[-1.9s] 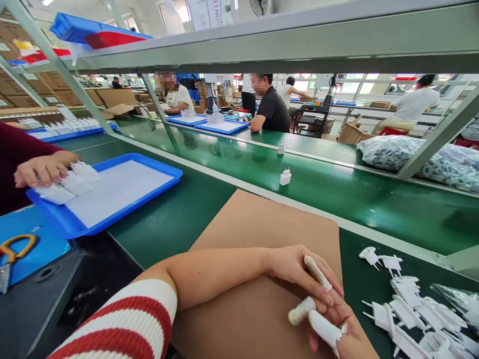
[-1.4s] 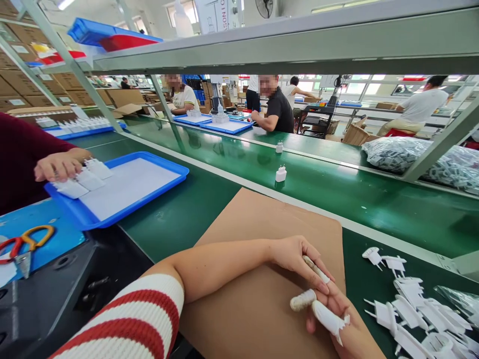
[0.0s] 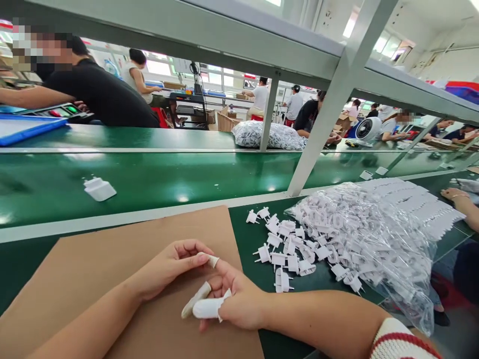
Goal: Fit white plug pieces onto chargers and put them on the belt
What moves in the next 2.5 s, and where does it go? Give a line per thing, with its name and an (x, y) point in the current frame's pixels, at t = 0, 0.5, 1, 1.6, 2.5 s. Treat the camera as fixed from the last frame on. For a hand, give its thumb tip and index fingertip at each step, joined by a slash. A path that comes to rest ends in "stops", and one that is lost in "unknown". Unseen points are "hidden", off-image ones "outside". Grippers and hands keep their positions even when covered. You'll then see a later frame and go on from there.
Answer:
left hand: (210, 255)/(210, 259) (218, 265)/(215, 267) (208, 270)/(214, 266) (214, 267)/(217, 264) (215, 264)/(218, 263)
right hand: (185, 327)/(189, 264) (180, 336)/(192, 278) (182, 339)/(189, 275) (182, 334)/(193, 267) (185, 327)/(195, 265)

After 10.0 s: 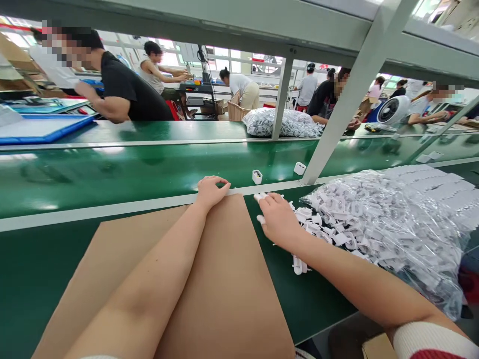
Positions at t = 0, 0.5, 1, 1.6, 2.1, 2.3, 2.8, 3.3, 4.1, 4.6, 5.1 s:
white charger body: (257, 177) (257, 177) (250, 177) (223, 256) (191, 260) (187, 261) (173, 268) (172, 279) (190, 184) stops
white charger body: (300, 169) (300, 169) (300, 169) (300, 169) (300, 169) (300, 169) (300, 169) (300, 169) (300, 169) (228, 181) (243, 242)
white two-pin plug piece: hidden (278, 211) (288, 217) (235, 248) (161, 265) (156, 266) (154, 272) (188, 268) (186, 177) stops
white two-pin plug piece: hidden hidden hidden hidden hidden hidden hidden hidden hidden (264, 215) (250, 231)
left hand: (228, 184)/(228, 187) (233, 185)/(230, 180) (242, 179)/(239, 177) (243, 257)/(241, 236) (237, 251)/(238, 253) (237, 251)/(237, 254) (237, 252)/(237, 254) (241, 253)/(239, 250) (203, 179)/(183, 164) (232, 184)/(226, 177) (252, 249)/(244, 240)
right hand: (263, 218)/(255, 205) (263, 214)/(267, 194) (267, 224)/(261, 204) (254, 236)/(250, 228) (240, 240)/(235, 238) (240, 240)/(233, 236) (245, 240)/(242, 246) (246, 240)/(246, 244) (276, 213)/(262, 200) (266, 209)/(260, 206) (254, 229)/(246, 225)

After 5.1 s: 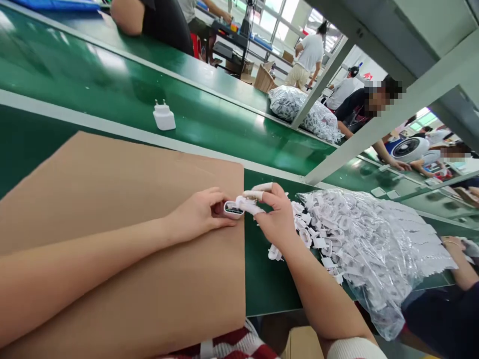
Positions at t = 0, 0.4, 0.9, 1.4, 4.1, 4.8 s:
white charger body: (234, 210) (236, 212) (232, 213) (231, 207) (46, 41) (46, 41)
white two-pin plug piece: (243, 203) (219, 201) (211, 203) (227, 204) (58, 45) (58, 45)
left hand: (239, 220)/(232, 209) (236, 215)/(222, 215) (234, 215)/(224, 217) (237, 216)/(236, 209) unknown
right hand: (248, 203)/(242, 196) (241, 206)/(234, 202) (240, 207)/(236, 207) (244, 209)/(240, 204) unknown

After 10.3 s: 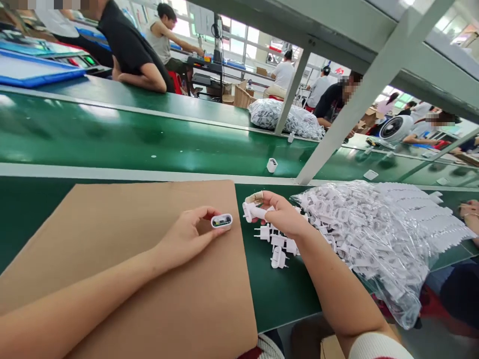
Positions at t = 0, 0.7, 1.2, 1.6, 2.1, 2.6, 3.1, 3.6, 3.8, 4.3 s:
white charger body: (222, 221) (210, 226) (210, 227) (211, 229) (208, 230) (213, 229) (213, 229) (200, 184) (165, 149) (150, 150)
white two-pin plug piece: (249, 211) (223, 217) (213, 224) (210, 225) (211, 224) (211, 226) (211, 227) (198, 175) (161, 141) (146, 141)
white two-pin plug piece: hidden hidden hidden hidden hidden hidden hidden hidden (270, 214) (259, 211)
left hand: (227, 226)/(222, 216) (227, 236)/(226, 228) (226, 237)/(226, 230) (225, 239)/(228, 226) (203, 203)/(210, 215) (222, 236)/(223, 232) (222, 236)/(222, 232) (205, 189)/(201, 186) (176, 155)/(170, 156) (193, 150)/(175, 146)
right hand: (258, 217)/(246, 201) (230, 219)/(226, 208) (228, 222)/(220, 221) (226, 222)/(217, 219) (227, 222)/(221, 216) (228, 225)/(222, 224) (233, 228)/(226, 230) (261, 217)/(252, 200) (279, 214)/(268, 210) (259, 210)/(252, 203)

